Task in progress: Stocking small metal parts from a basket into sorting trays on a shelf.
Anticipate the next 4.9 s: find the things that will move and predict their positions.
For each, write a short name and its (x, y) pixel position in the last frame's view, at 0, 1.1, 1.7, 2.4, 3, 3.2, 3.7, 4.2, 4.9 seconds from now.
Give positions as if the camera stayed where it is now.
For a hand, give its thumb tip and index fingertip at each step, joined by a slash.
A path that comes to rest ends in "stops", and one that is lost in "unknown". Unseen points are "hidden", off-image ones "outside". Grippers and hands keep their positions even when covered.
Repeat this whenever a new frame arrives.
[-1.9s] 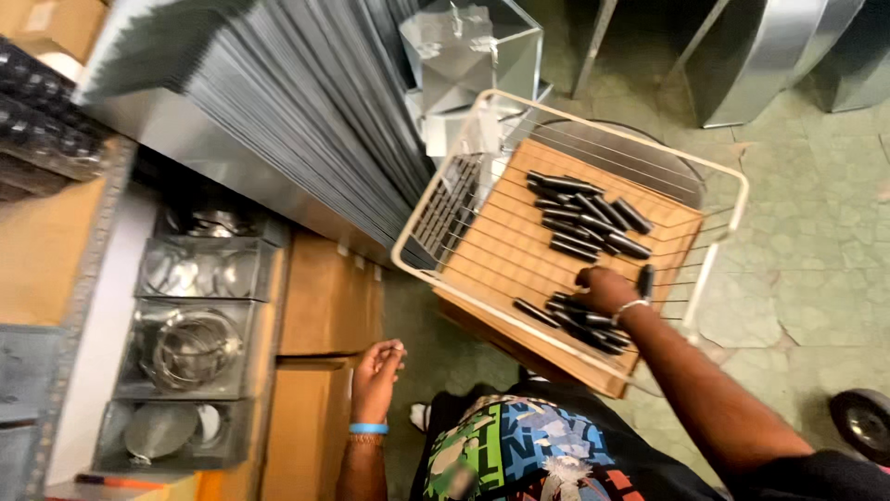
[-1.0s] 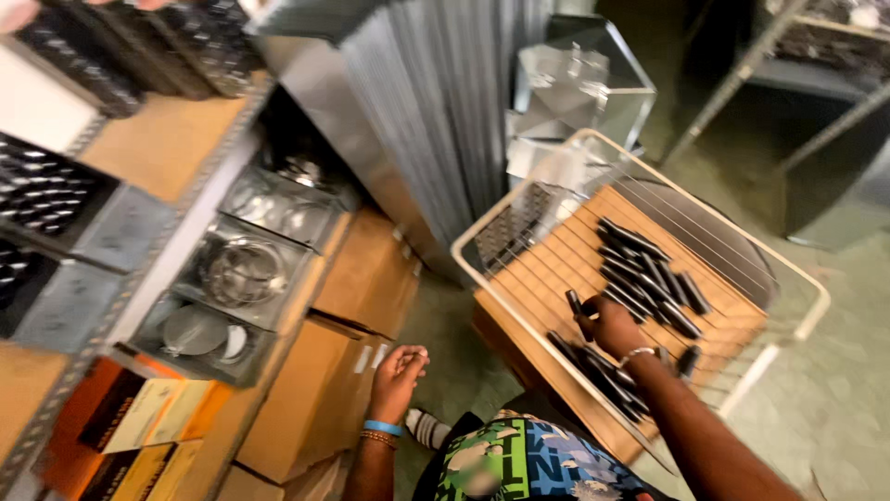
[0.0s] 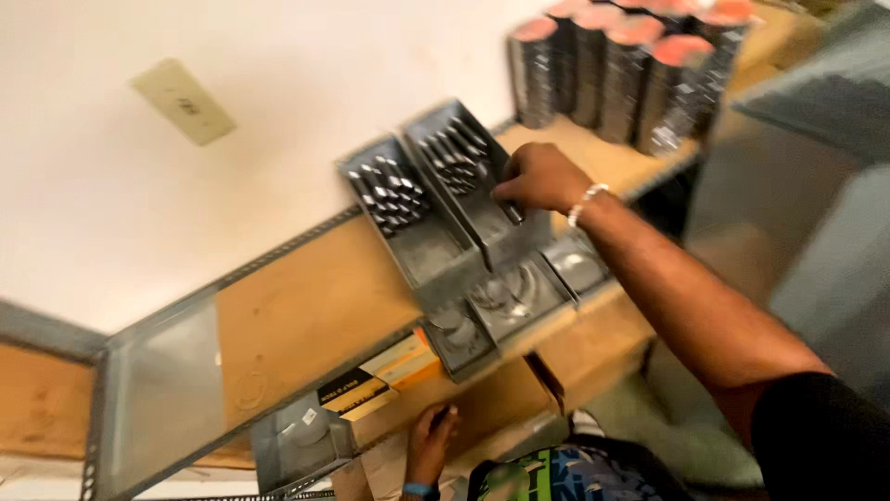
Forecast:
short black metal pipe: (509, 206) hidden hidden hidden hidden (474, 213) stops
short black metal pipe: hidden hidden hidden outside (862, 465) (728, 372) (426, 164) hidden hidden
left hand: (453, 409)/(456, 409) (521, 405)/(523, 404) (678, 473)/(676, 470) outside (589, 445)/(591, 444) (530, 429)/(531, 429) (467, 427)/(471, 427) (453, 429)/(453, 423) (543, 409)/(544, 407)
right hand: (499, 198)/(512, 198) (687, 238)/(681, 232) outside outside (881, 471)/(871, 455) (736, 372)/(720, 358) (428, 176)/(441, 175) (382, 152)/(382, 147) (723, 329)/(729, 310)

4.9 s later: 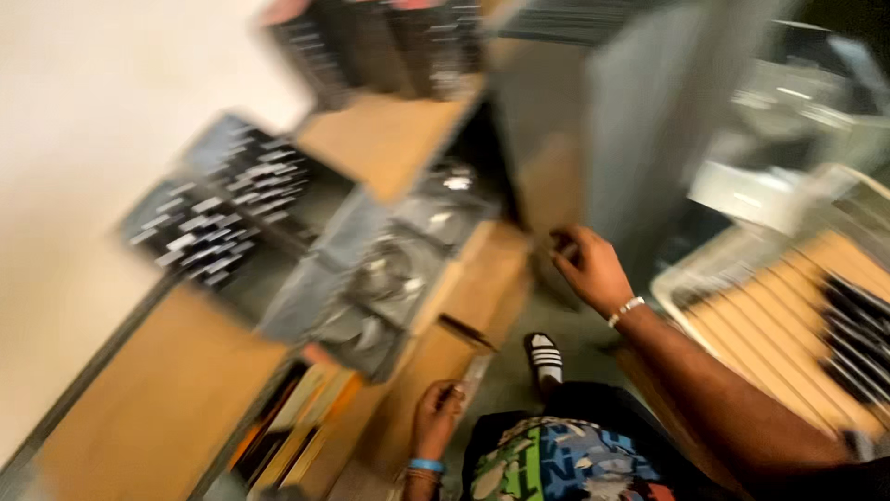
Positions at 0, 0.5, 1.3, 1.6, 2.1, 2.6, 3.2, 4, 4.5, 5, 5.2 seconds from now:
short black metal pipe: hidden hidden (838, 402) (756, 335) (498, 263) (211, 229) (165, 222) hidden hidden hidden hidden
left hand: (459, 391)/(459, 387) (557, 380)/(557, 378) (534, 405)/(521, 395) (435, 396)/(410, 400) (334, 447)/(328, 449) (332, 440)/(333, 451) (346, 458)/(347, 467) (502, 369)/(497, 362) (596, 392)/(582, 383) (592, 410)/(577, 399) (569, 399)/(557, 389)
right hand: (556, 256)/(555, 238) (848, 427)/(863, 435) (820, 392)/(832, 392) (741, 333)/(740, 326) (498, 268)/(495, 254) (218, 245)/(238, 210) (180, 207)/(183, 182) (821, 314)/(848, 295) (807, 435)/(809, 431) (812, 430)/(800, 421) (803, 432)/(809, 422)

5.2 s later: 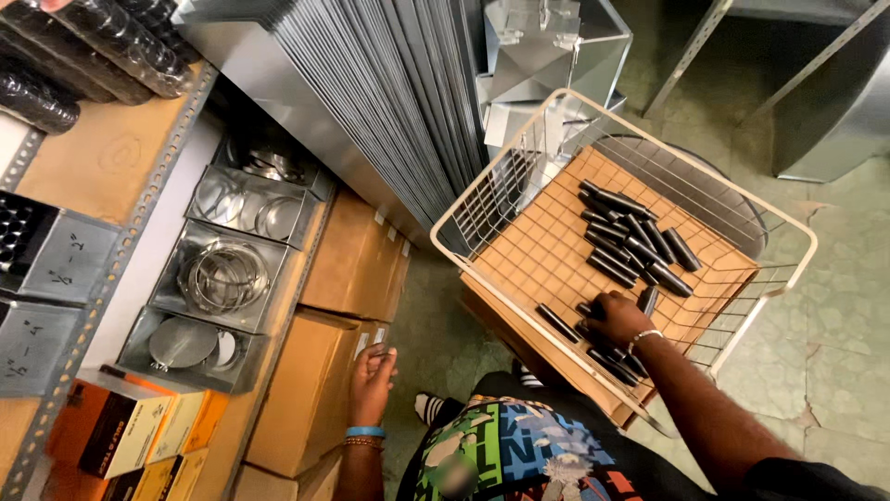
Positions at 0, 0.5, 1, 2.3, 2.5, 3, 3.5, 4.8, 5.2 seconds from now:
short black metal pipe: (592, 312) (590, 275) (224, 199) hidden hidden hidden hidden hidden hidden
short black metal pipe: (558, 324) (558, 324) (558, 324) (558, 324) (558, 324) (558, 324) (551, 312) (278, 213) outside
left hand: (391, 353)/(386, 347) (311, 374)/(308, 366) (245, 428)/(247, 422) (217, 403)/(226, 398) (272, 374)/(277, 370) (372, 339)/(376, 337) (432, 370)/(432, 367) (279, 407)/(282, 401) (227, 416)/(240, 416)
right hand: (589, 319)/(594, 309) (586, 269)/(586, 263) (200, 189)/(223, 196) (157, 149)/(148, 135) (360, 181)/(366, 165) (585, 292)/(598, 286) (548, 310)/(551, 293) (267, 217)/(277, 210) outside/(9, 197)

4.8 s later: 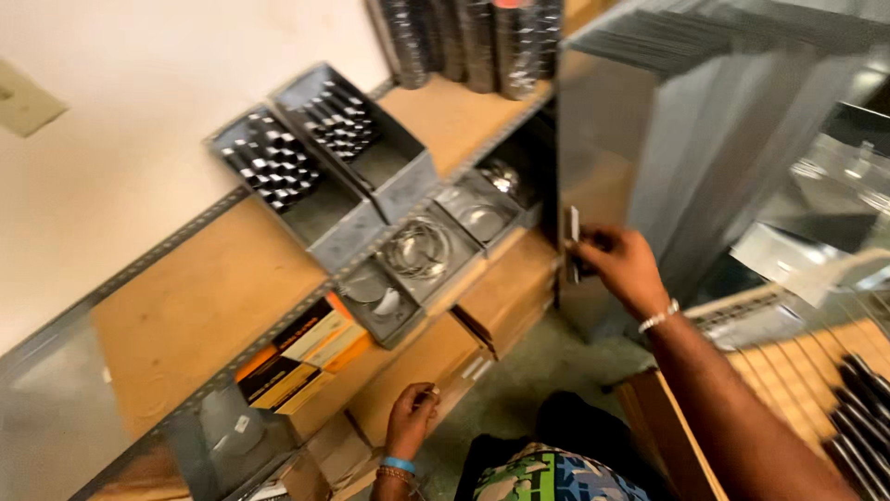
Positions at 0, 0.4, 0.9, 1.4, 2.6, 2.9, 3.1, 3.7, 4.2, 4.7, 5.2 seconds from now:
short black metal pipe: (573, 245) (384, 133) (367, 193) (366, 168) stops
short black metal pipe: hidden hidden hidden hidden outside (789, 440) (764, 375) (500, 258) (244, 131) (240, 132) hidden
left hand: (435, 393)/(436, 388) (394, 374)/(397, 379) (378, 361)/(380, 359) (407, 341)/(409, 343) (599, 418)/(596, 417) (565, 429)/(563, 429) (540, 412)/(538, 414) (372, 382)/(375, 379) (347, 381)/(352, 381) (336, 384)/(344, 390) (421, 354)/(427, 357)
right hand: (567, 244)/(570, 241) (381, 138)/(400, 139) (353, 177)/(357, 177) (416, 112)/(408, 109) outside (786, 439)/(791, 439) (762, 374)/(758, 377) (500, 259)/(513, 269) (248, 150)/(271, 131) (240, 112)/(253, 109) (564, 238)/(568, 228)

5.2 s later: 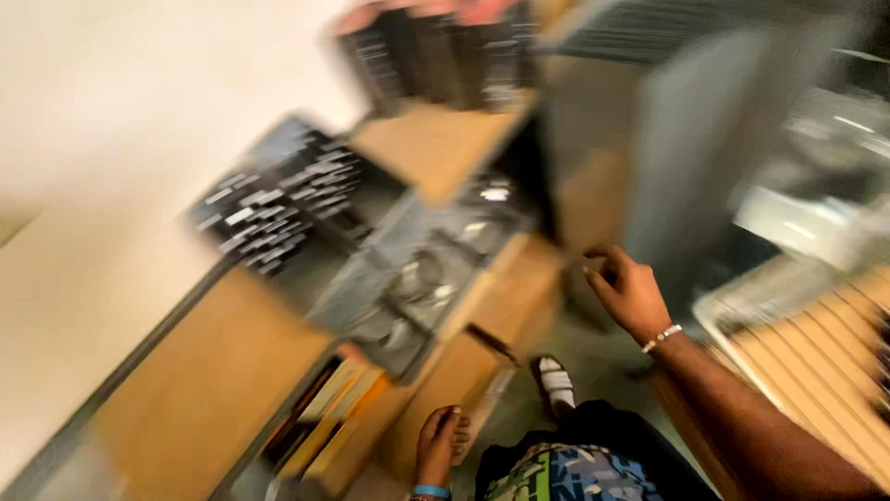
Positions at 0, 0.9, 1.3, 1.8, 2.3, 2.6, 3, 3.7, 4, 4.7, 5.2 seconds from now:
short black metal pipe: hidden outside outside (752, 321) (480, 185) (302, 181) (195, 225) hidden hidden hidden hidden
left hand: (454, 410)/(460, 411) (672, 419)/(668, 417) (597, 411)/(591, 409) (429, 389)/(426, 387) (349, 409)/(359, 405) (361, 427)/(369, 425) (367, 465)/(376, 466) (407, 430)/(415, 427) (479, 398)/(482, 394) (631, 445)/(613, 432) (598, 474)/(582, 461)
right hand: (587, 272)/(588, 259) outside outside (734, 319)/(750, 304) (469, 195)/(469, 172) (293, 188)/(307, 178) (191, 231)/(199, 210) (419, 204)/(420, 189) (695, 306)/(711, 287) outside (867, 469)/(873, 468)

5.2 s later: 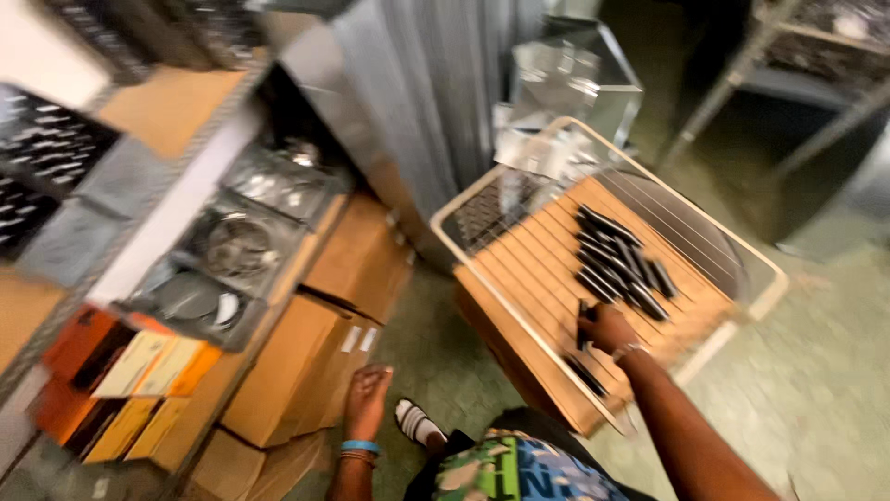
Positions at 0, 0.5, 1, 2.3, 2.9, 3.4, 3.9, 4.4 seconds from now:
short black metal pipe: (581, 324) (466, 254) (186, 156) hidden hidden hidden hidden hidden
short black metal pipe: (584, 374) (584, 374) (584, 374) (584, 374) (584, 374) (584, 374) (596, 333) (539, 259)
left hand: (389, 371)/(381, 367) (311, 351)/(306, 350) (246, 357)/(247, 357) (249, 331)/(253, 329) (364, 301)/(367, 299) (427, 315)/(426, 316) (419, 324)/(419, 325) (338, 319)/(339, 316)
right hand: (578, 320)/(586, 320) (476, 245)/(475, 252) (202, 160)/(210, 161) (214, 114)/(203, 100) (567, 299)/(577, 294) (591, 341)/(590, 343) (588, 344)/(598, 336) (543, 259)/(548, 262)

